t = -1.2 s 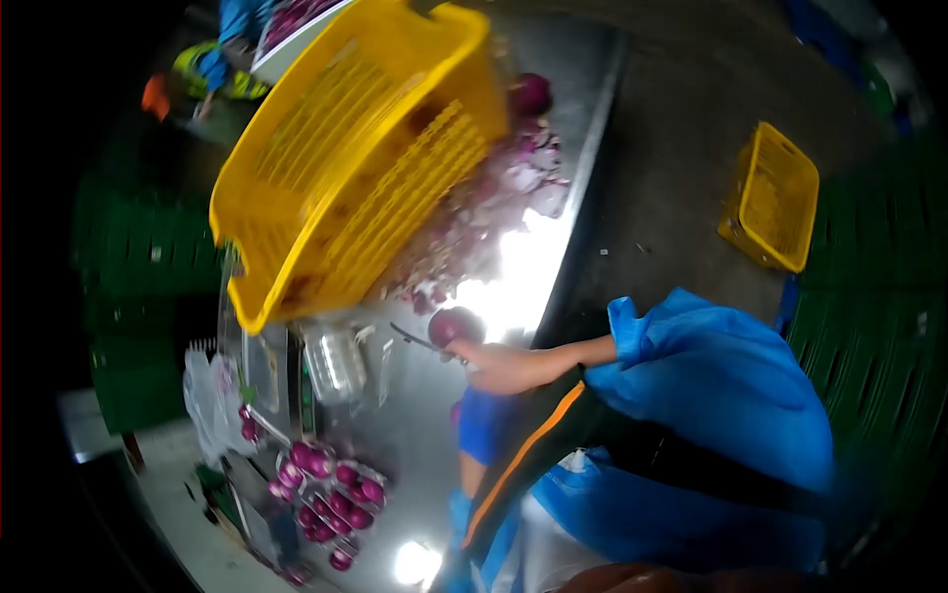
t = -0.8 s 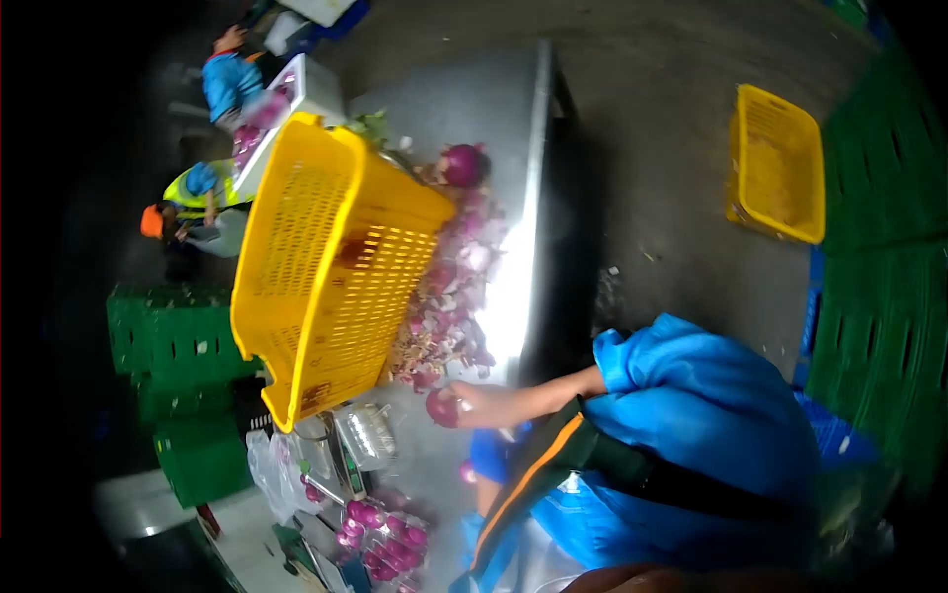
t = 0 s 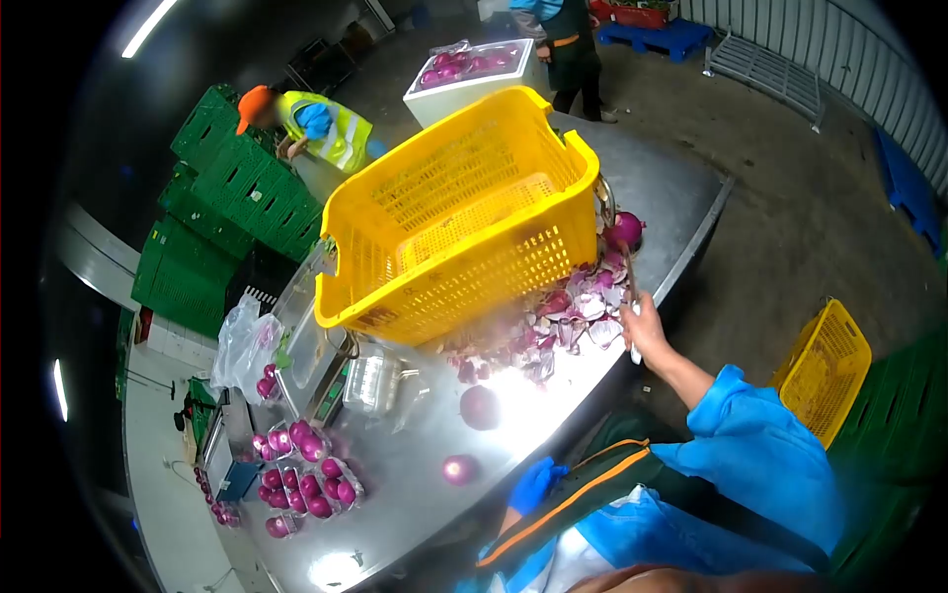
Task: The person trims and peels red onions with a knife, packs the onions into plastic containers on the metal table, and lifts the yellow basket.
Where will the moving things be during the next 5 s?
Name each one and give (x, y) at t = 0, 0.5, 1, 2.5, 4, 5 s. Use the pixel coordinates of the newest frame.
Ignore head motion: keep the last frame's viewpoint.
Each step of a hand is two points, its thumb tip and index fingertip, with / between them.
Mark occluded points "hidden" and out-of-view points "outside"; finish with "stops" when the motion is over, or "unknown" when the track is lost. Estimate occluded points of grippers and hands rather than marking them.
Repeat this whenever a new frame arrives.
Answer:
small knife: (633, 304) (626, 181) (583, 132) (648, 211) (675, 214) (675, 214)
left hand: (545, 468)/(553, 460) (618, 330)/(618, 334) (657, 218)/(649, 240) (674, 298)/(666, 303) (551, 514)/(537, 506) (329, 266)/(318, 274)
right hand: (620, 309)/(626, 297) (626, 181)/(625, 177) (595, 139)/(588, 133) (665, 215)/(663, 207) (537, 466)/(533, 464) (563, 131)/(569, 127)

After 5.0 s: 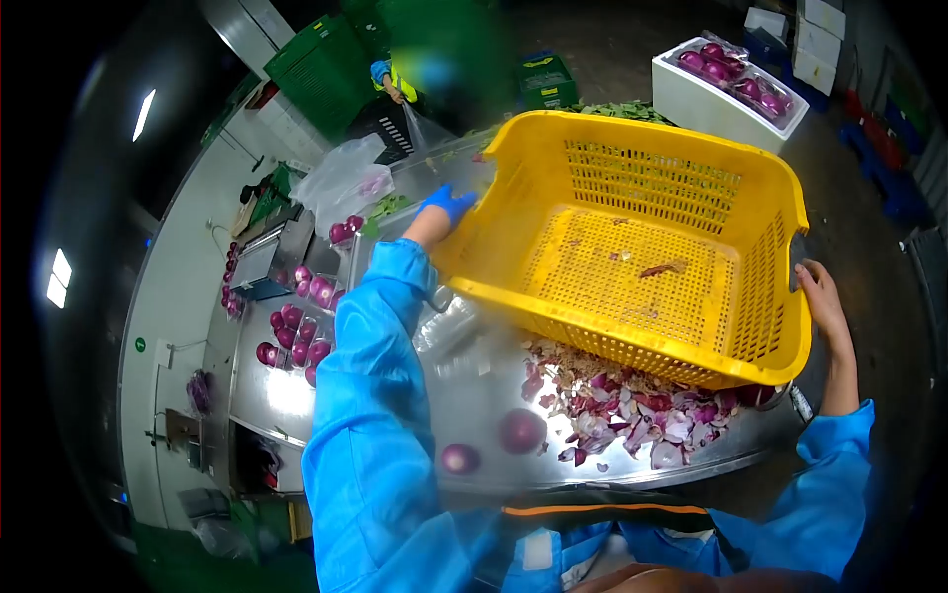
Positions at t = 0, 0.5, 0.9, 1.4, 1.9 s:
large yellow plastic basket: (630, 252) (632, 256) (617, 273) (744, 329) (813, 528)
left hand: (473, 198)/(455, 193) (437, 232)/(441, 237) (405, 281)/(417, 273) (399, 294)/(397, 237) (873, 492)/(893, 451)
right hand: (798, 269)/(802, 260) (817, 256)/(808, 268) (780, 357)/(778, 353) (779, 524)/(778, 521) outside

